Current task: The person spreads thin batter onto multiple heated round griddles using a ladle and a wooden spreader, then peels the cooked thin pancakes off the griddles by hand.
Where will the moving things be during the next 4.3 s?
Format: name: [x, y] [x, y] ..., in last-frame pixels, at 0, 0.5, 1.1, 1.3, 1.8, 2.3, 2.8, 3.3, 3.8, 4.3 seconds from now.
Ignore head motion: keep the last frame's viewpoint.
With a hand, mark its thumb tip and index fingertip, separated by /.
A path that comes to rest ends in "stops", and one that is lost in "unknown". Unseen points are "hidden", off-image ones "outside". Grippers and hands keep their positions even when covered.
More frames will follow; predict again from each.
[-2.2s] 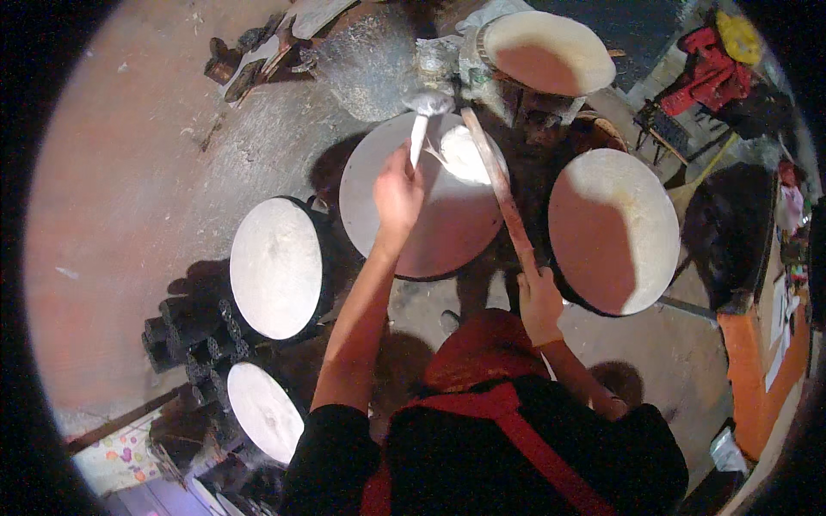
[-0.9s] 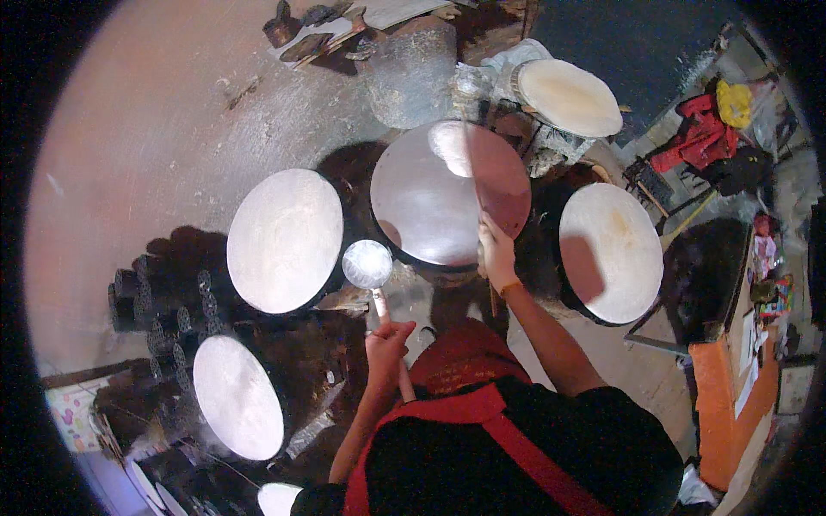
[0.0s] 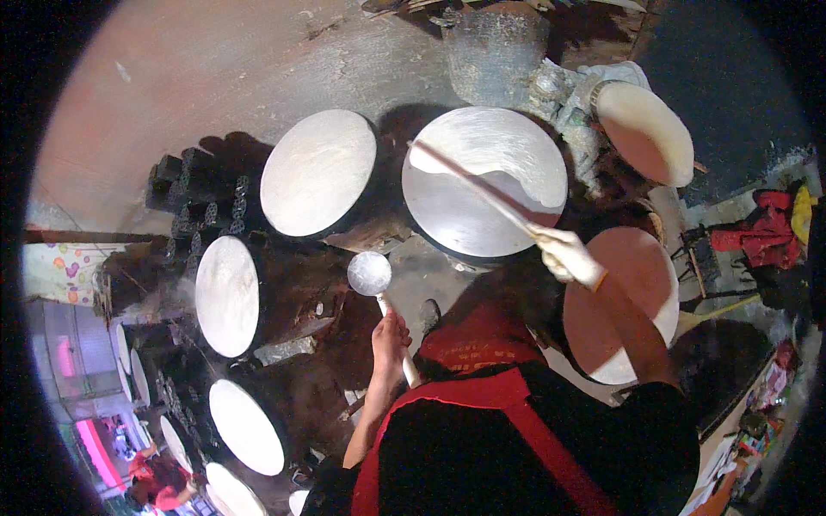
metal ladle with pale handle: [385, 307] [388, 345] [390, 306] [370, 308] [303, 366] [329, 347] [366, 341] [407, 338] [412, 319] [413, 316]
long wooden spreader: [497, 201] [503, 184] [509, 214] [491, 270] [404, 193] [473, 240] [511, 257] [547, 228] [499, 229] [527, 220]
left hand: [394, 309]/[401, 321] [405, 347]/[407, 355] [405, 321]/[401, 322] [385, 330]/[385, 328] [307, 371]/[323, 372] [344, 363]/[348, 363] [369, 347]/[380, 361] [426, 356]/[427, 356] [396, 329]/[403, 315] [409, 330]/[419, 330]
right hand: [542, 236]/[530, 224] [553, 204]/[539, 199] [539, 269]/[532, 257] [525, 331]/[521, 316] [402, 207]/[398, 201] [466, 255]/[471, 241] [511, 281]/[502, 274] [550, 251]/[543, 243] [500, 266]/[505, 251] [519, 254]/[525, 241]

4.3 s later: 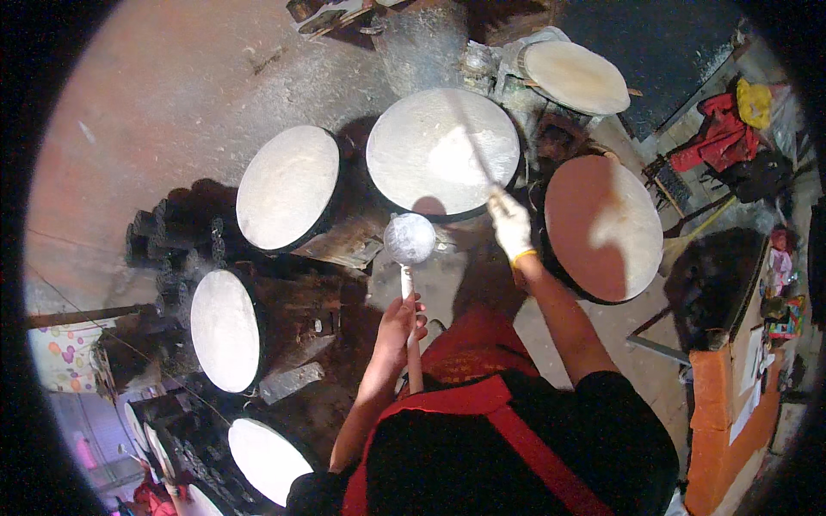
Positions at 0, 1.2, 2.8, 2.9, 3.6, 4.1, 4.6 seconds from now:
metal ladle with pale handle: [408, 284] [373, 283] [474, 311] [477, 311] [474, 310] [474, 314] [482, 308]
long wooden spreader: [488, 174] [465, 202] [468, 329] [471, 330] [466, 330] [467, 336] [481, 330]
thin pancake with browned spots: [603, 228] [603, 228] [603, 228] [603, 228] [598, 220] [612, 156] [624, 85]
left hand: [409, 298]/[418, 297] [381, 290]/[379, 294] [467, 316]/[481, 316] [468, 315]/[482, 314] [470, 316]/[482, 315] [471, 320]/[481, 317] [475, 317]/[489, 310]
right hand: [490, 206]/[492, 194] [481, 255]/[483, 239] [595, 295]/[597, 268] [593, 297]/[594, 282] [593, 282]/[597, 277] [628, 138]/[632, 133] [686, 60]/[681, 59]

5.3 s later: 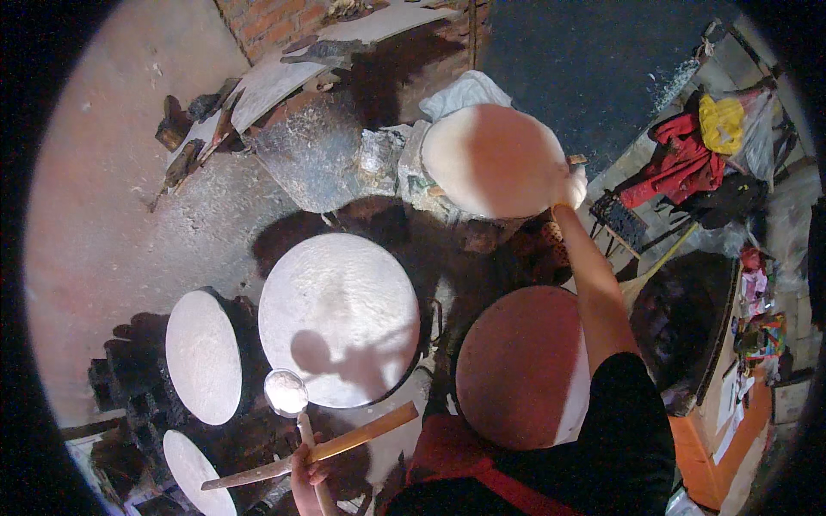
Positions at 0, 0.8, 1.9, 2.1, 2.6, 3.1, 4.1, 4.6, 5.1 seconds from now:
metal ladle with pale handle: [305, 428] outside outside outside hidden outside [539, 316] [488, 264] [398, 450]
long wooden spreader: [315, 453] outside outside outside outside outside [590, 302] [549, 308] [530, 337]
thin pancake with browned spots: [494, 161] [454, 138] stops
left hand: [297, 446]/[314, 437] outside outside outside unknown
right hand: [562, 168]/[572, 164] [414, 406]/[399, 393] outside outside outside outside [614, 326]/[599, 307] [559, 341]/[559, 321] [533, 368]/[533, 348]

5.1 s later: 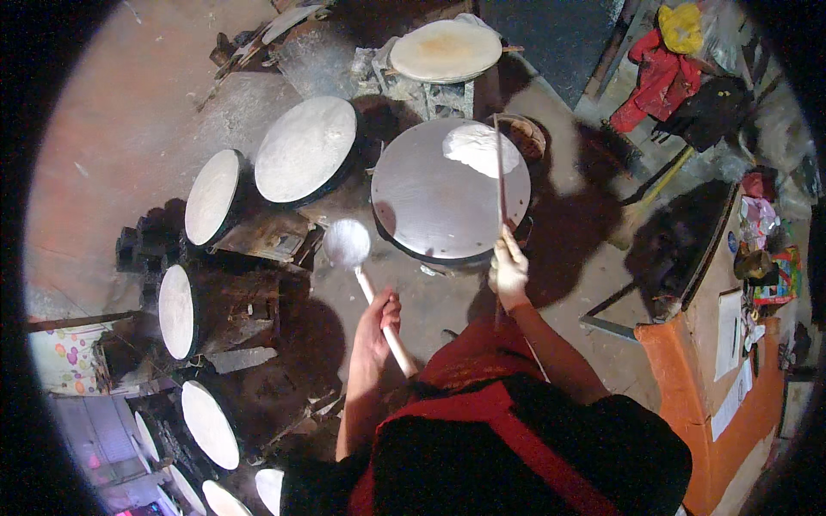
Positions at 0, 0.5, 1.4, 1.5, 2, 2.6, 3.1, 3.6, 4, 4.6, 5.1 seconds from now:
metal ladle with pale handle: [365, 286] [357, 336] [424, 406] [438, 415] [461, 424] [456, 433] [402, 401] [365, 403] [356, 435] [223, 460] [357, 387]
long wooden spreader: [501, 213] [508, 203] [469, 196] [472, 211] [484, 201] [471, 174] [505, 234] [388, 245] [422, 251] [482, 248] [505, 252]
left hand: [386, 289]/[389, 294] [375, 332]/[381, 333] [435, 394]/[437, 392] [450, 401]/[451, 402] [473, 414]/[475, 408] [468, 422]/[470, 419] [414, 397]/[421, 395] [385, 401]/[391, 405] [371, 428]/[377, 428] [247, 447]/[250, 444] [362, 392]/[366, 390]
right hand: [501, 241]/[504, 225] [508, 231]/[508, 214] [495, 212]/[483, 203] [508, 220]/[493, 213] [526, 196]/[510, 198] [521, 182]/[506, 182] [563, 247]/[551, 243] [404, 263]/[399, 265] [418, 260]/[414, 253] [481, 264]/[478, 255] [516, 276]/[507, 268]

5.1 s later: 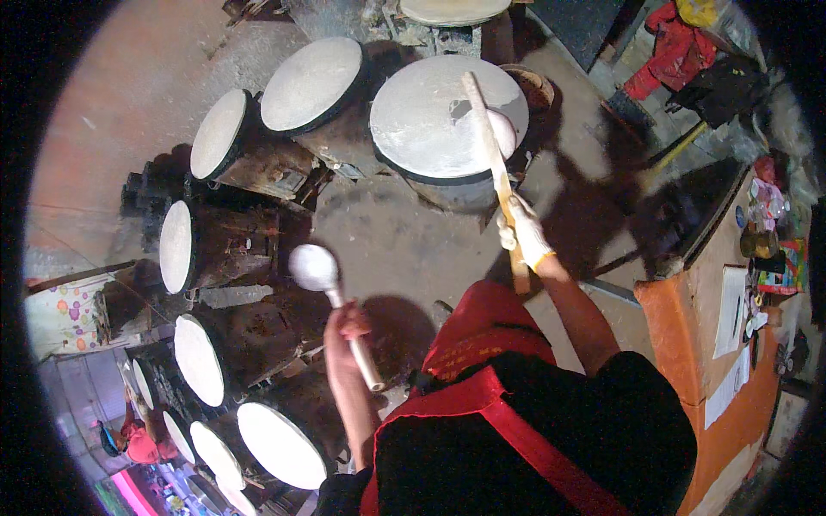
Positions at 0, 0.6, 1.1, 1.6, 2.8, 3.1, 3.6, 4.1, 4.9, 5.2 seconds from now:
metal ladle with pale handle: [336, 303] [420, 272] [413, 250] [409, 236] [377, 171] [336, 250] [266, 281] [200, 256] [178, 182] [183, 172]
long wooden spreader: [498, 178] [497, 180] [490, 140] [527, 143] [503, 156] [516, 171] [289, 171] [213, 185] outside outside
thin pale pancake: [218, 133] [218, 133] [218, 133] [218, 133] [218, 133] [218, 133] [218, 133] [214, 138] [255, 8] outside
left hand: [341, 309]/[345, 307] [431, 275]/[434, 278] [421, 260]/[432, 257] [422, 254]/[429, 251] [379, 180]/[385, 182] [339, 259]/[343, 260] [271, 282]/[272, 281] [203, 258]/[208, 252] [179, 186]/[185, 181] [180, 180]/[183, 174]
right hand: [508, 202]/[500, 196] [539, 194]/[526, 190] [519, 159]/[511, 148] [524, 172]/[523, 160] [514, 192]/[511, 183] [509, 210]/[513, 198] [314, 188]/[320, 184] [230, 168]/[227, 161] outside outside

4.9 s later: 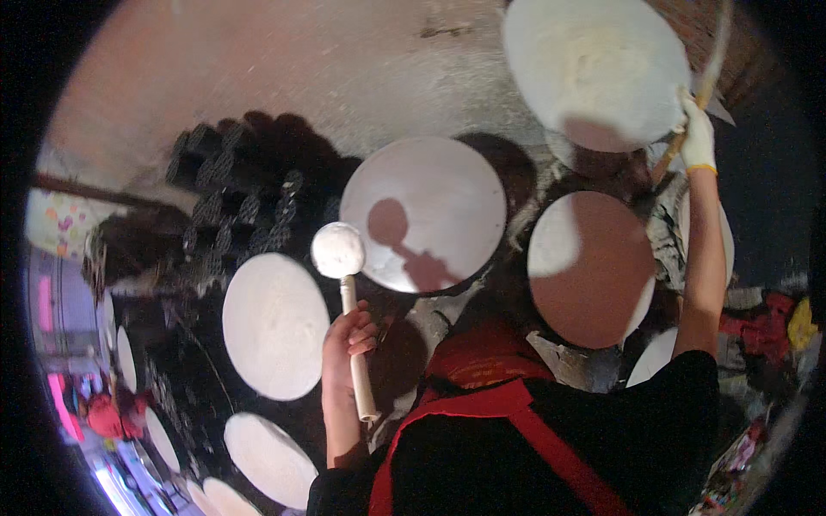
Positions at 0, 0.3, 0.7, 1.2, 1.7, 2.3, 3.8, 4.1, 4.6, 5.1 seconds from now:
metal ladle with pale handle: [348, 297] [356, 272] [404, 279] [392, 288] [435, 234] [426, 165] [361, 344] [374, 353] [390, 359] [400, 367]
long wooden spreader: [697, 103] [759, 221] [715, 291] [725, 297] [668, 285] [494, 246] [433, 241] [458, 223] [458, 202] [445, 217]
thin pale pancake: [596, 67] [721, 142] [700, 230] [708, 238] stops
left hand: [354, 312]/[365, 303] [347, 287]/[359, 280] [383, 303]/[401, 287] [370, 320]/[376, 301] [435, 252]/[442, 245] [412, 193]/[410, 185] [382, 349]/[385, 345] [395, 356]/[399, 354] [408, 361]/[412, 354] [415, 368]/[419, 368]
right hand: [685, 97]/[679, 94] [751, 207]/[750, 212] [703, 276]/[694, 282] [713, 287]/[709, 294] [664, 297]/[649, 303] [486, 289]/[495, 274] [451, 260]/[445, 245] [475, 244]/[467, 229] [483, 214]/[471, 204] [497, 219]/[480, 217]

